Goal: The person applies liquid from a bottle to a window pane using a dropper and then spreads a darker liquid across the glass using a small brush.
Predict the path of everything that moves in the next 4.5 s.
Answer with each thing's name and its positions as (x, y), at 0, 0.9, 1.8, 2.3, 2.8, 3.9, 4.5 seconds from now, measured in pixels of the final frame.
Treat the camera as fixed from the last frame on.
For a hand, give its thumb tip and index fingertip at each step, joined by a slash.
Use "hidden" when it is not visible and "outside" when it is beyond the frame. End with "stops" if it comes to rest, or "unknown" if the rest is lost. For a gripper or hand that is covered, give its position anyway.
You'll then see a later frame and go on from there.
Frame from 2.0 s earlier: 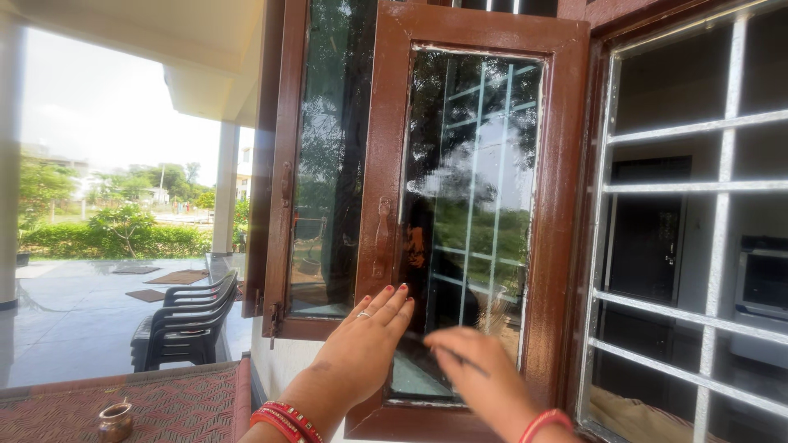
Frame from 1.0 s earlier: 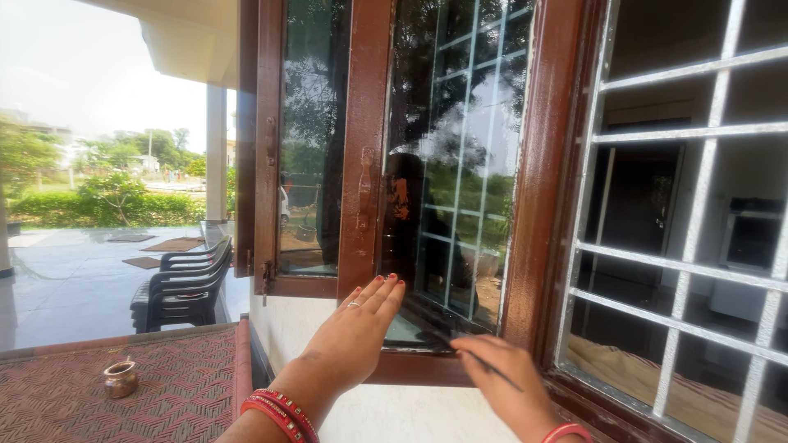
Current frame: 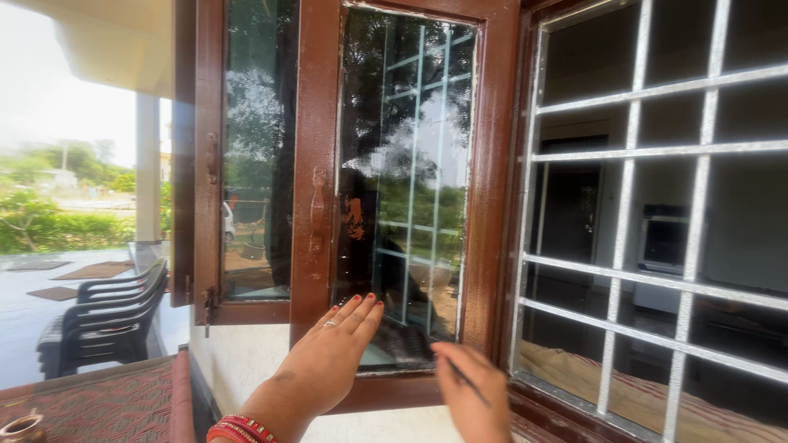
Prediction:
black tint brush: (438, 356) (449, 365) (427, 286) (468, 220) (468, 157) (497, 89) (406, 52)
left hand: (339, 349)/(377, 303) (379, 326)/(413, 285) (345, 286)/(379, 243) (345, 242)/(383, 204) (363, 213)/(400, 175) (364, 155)/(398, 118) (323, 111)/(346, 69)
right hand: (439, 359)/(435, 343) (452, 373)/(440, 363) (427, 293)/(414, 283) (464, 228)/(451, 222) (468, 161)/(457, 150) (492, 95)/(486, 90) (389, 55)/(380, 54)

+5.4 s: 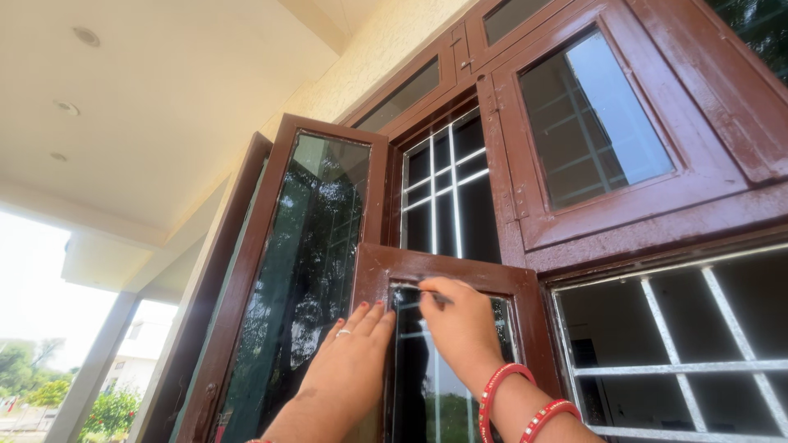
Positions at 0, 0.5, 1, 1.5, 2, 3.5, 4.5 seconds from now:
black tint brush: (428, 293) (422, 403) outside outside outside hidden hidden
left hand: (367, 356)/(387, 311) (358, 398)/(378, 348) outside/(388, 427) outside outside outside unknown
right hand: (428, 296)/(426, 287) (416, 406)/(401, 388) outside outside outside unknown

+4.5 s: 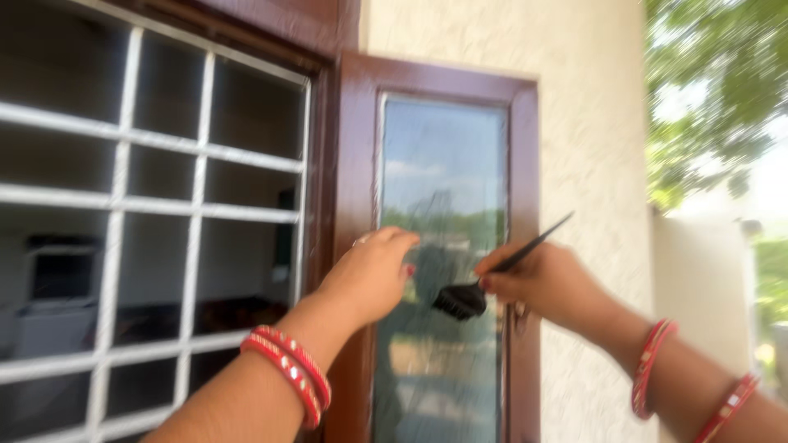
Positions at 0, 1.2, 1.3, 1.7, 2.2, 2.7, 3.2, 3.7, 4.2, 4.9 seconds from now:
black tint brush: (492, 273) (461, 182) (458, 169) (512, 147) (442, 92) (493, 108) (442, 163) (443, 210) (448, 111) (473, 199)
left hand: (407, 270)/(412, 241) (403, 226)/(398, 159) (398, 236)/(396, 157) (377, 216)/(391, 121) (372, 201)/(390, 111) (380, 199)/(392, 115) (384, 202)/(392, 124) (370, 177)/(387, 131) (375, 200)/(387, 133) (395, 195)/(406, 149)
right hand: (489, 280)/(484, 273) (449, 180)/(451, 175) (449, 166)/(447, 164) (504, 144)/(501, 142) (436, 92)/(433, 94) (485, 106)/(481, 104) (433, 167)/(427, 156) (440, 218)/(433, 218) (443, 123)/(440, 115) (466, 206)/(460, 203)

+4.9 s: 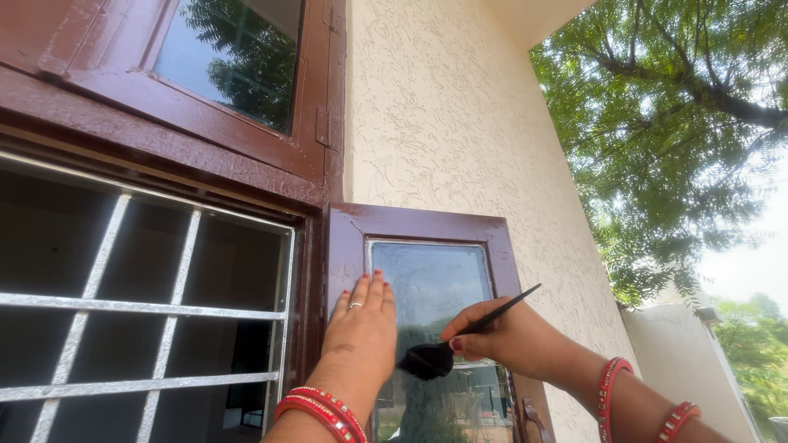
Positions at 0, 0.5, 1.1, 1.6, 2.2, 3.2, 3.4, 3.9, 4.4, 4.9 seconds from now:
black tint brush: (461, 337) (522, 286) (446, 264) (518, 245) (443, 222) (502, 321) (516, 356) (496, 324) (483, 300) (505, 433)
left hand: (375, 338)/(382, 284) (376, 332)/(391, 284) (377, 307)/(386, 265) (372, 311)/(389, 258) (384, 327)/(387, 248) (421, 367)/(414, 288) (425, 382)/(420, 301) (432, 407)/(431, 318) (403, 430)/(403, 337) outside/(404, 364)
right hand: (455, 347)/(447, 343) (515, 288)/(509, 284) (443, 266)/(438, 267) (511, 250)/(505, 246) (438, 225)/(431, 224) (496, 327)/(487, 317) (511, 361)/(501, 356) (495, 333)/(486, 329) (478, 308)/(473, 299) (497, 438)/(489, 424)

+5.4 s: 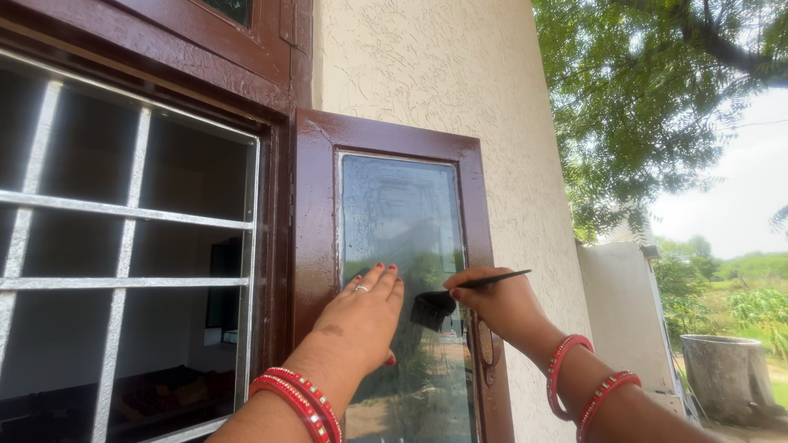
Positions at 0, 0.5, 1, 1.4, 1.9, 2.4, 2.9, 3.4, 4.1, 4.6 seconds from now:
black tint brush: (461, 290) (473, 268) (475, 295) (490, 283) (437, 283) (406, 262) (402, 370) (400, 344) (417, 304) (396, 418)
left hand: (387, 360)/(396, 277) (376, 350)/(388, 269) (377, 341)/(388, 258) (369, 335)/(380, 254) (337, 293)/(357, 244) (337, 309)/(350, 246) (337, 306)/(349, 259) (331, 341)/(349, 285) (326, 339)/(348, 290) (329, 347)/(344, 303)
right hand: (454, 295)/(449, 288) (466, 273)/(462, 262) (462, 298)/(457, 290) (484, 283)/(480, 276) (427, 283)/(427, 273) (395, 267)/(392, 256) (400, 377)/(389, 366) (393, 351)/(388, 342) (412, 309)/(409, 294) (391, 423)/(385, 404)

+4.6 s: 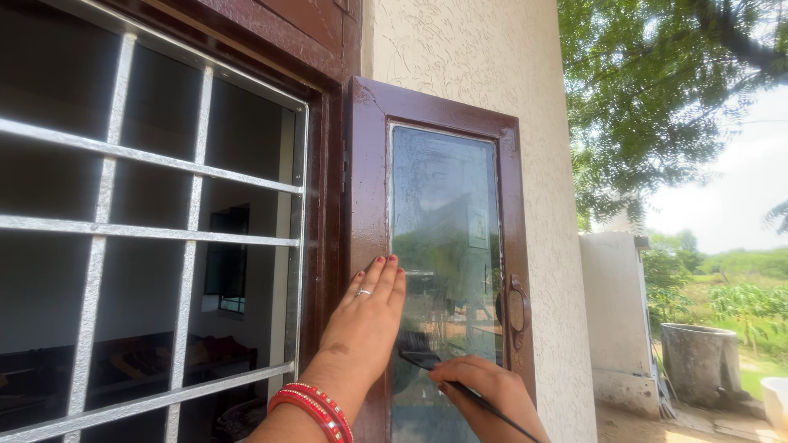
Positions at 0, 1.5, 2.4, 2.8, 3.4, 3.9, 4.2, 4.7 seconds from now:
black tint brush: (451, 379) (456, 424) outside (448, 422) outside (433, 388) (462, 349) outside
left hand: (383, 310)/(397, 268) (383, 373)/(407, 315) (376, 387)/(404, 339) (369, 398)/(390, 333) (362, 408)/(385, 347) (366, 413)/(391, 346) (368, 409)/(393, 350) (392, 405)/(414, 357)
right hand: (446, 383)/(438, 366) (451, 422)/(448, 409) outside (455, 434)/(435, 414) outside (430, 399)/(423, 388) (460, 356)/(451, 344) outside

